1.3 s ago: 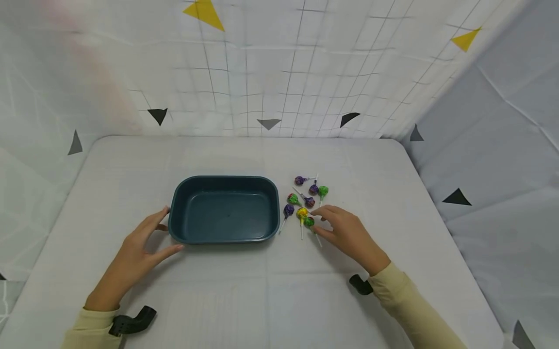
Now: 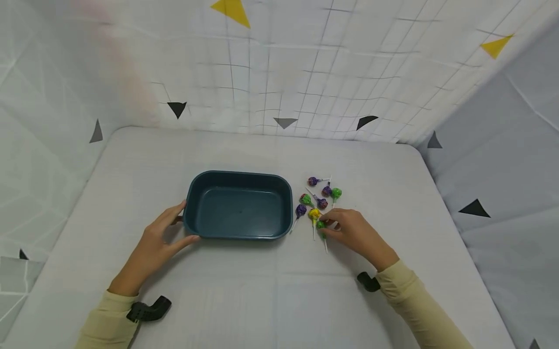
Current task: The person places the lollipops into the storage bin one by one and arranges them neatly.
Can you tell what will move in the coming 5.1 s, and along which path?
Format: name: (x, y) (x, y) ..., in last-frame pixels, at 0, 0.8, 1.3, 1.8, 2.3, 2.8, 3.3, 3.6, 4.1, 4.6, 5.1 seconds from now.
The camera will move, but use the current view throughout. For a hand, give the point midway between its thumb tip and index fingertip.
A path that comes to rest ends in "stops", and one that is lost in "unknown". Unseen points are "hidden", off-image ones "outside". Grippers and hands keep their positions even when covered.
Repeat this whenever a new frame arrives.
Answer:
green-wrapped lollipop: (321, 228) (319, 222) (315, 219) (309, 217) (301, 212) (294, 206) (285, 202) (280, 200) (272, 196) (266, 195) (262, 194)
right hand: (326, 228) (323, 223) (320, 220) (315, 218) (306, 213) (300, 207) (291, 204) (285, 202) (278, 199) (273, 197) (267, 196)

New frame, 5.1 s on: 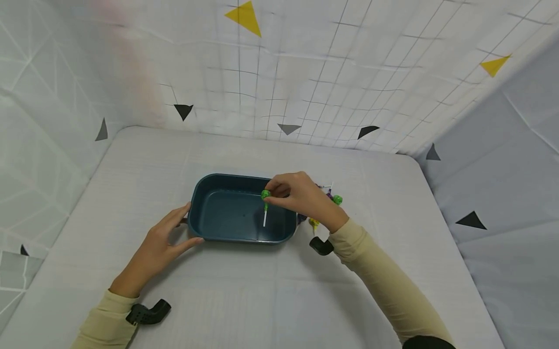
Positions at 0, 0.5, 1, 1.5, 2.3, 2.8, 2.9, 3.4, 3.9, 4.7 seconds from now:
green-wrapped lollipop: (266, 198) (260, 196) (254, 195) (248, 191) (241, 187) (235, 187) (234, 188) (228, 189) (220, 193) (213, 196)
right hand: (272, 200) (265, 198) (259, 196) (253, 192) (246, 188) (240, 188) (239, 187) (232, 189) (224, 193) (217, 197)

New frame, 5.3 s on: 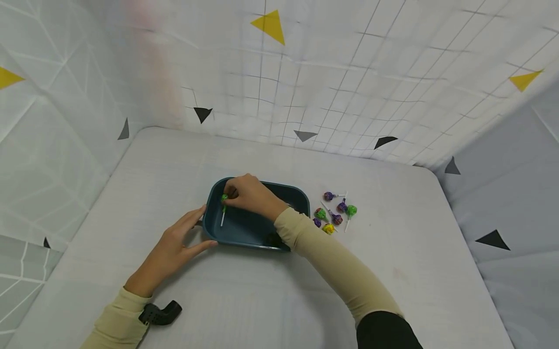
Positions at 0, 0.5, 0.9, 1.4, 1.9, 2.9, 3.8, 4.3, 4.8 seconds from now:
right hand: (229, 201) (227, 202) (225, 202) (223, 202) (223, 202) (228, 198) (247, 192) (257, 194) (270, 195)

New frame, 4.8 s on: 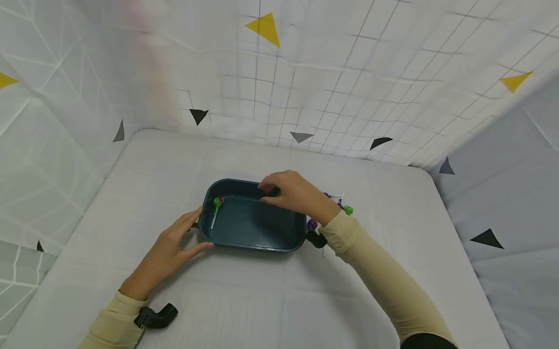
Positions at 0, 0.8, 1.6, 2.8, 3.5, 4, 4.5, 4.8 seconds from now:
right hand: (266, 197) (289, 200) (308, 206) (321, 216) (321, 218) (323, 216) (325, 211) (326, 210)

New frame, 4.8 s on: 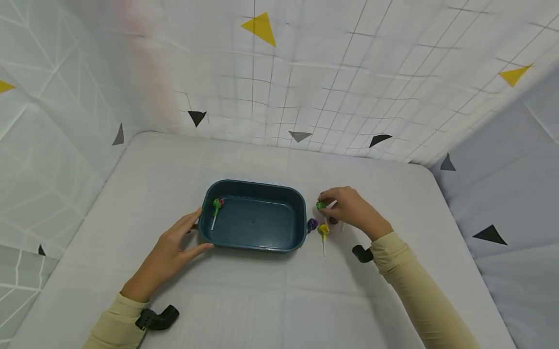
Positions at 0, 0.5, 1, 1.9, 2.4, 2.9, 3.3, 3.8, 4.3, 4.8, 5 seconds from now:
green-wrapped lollipop: (321, 207) (322, 206) (322, 205) (313, 199) (305, 200) (296, 201) (289, 201) (282, 201) (272, 201) (266, 201) (263, 201)
right hand: (325, 209) (326, 207) (326, 205) (318, 200) (310, 202) (300, 202) (293, 202) (286, 203) (277, 203) (270, 203) (268, 203)

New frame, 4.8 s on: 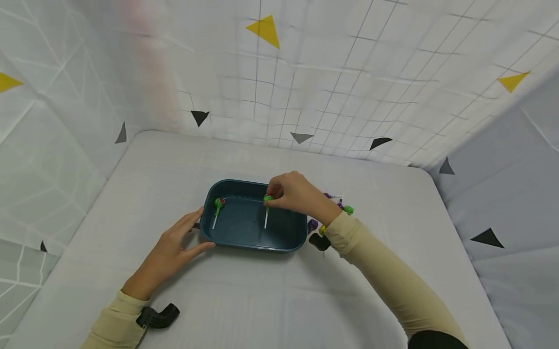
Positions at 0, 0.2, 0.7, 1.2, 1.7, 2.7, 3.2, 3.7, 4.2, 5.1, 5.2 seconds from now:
green-wrapped lollipop: (268, 201) (266, 201) (260, 200) (253, 200) (246, 200) (234, 204) (230, 206) stops
right hand: (272, 203) (270, 203) (263, 202) (257, 202) (250, 202) (237, 204) (233, 207) stops

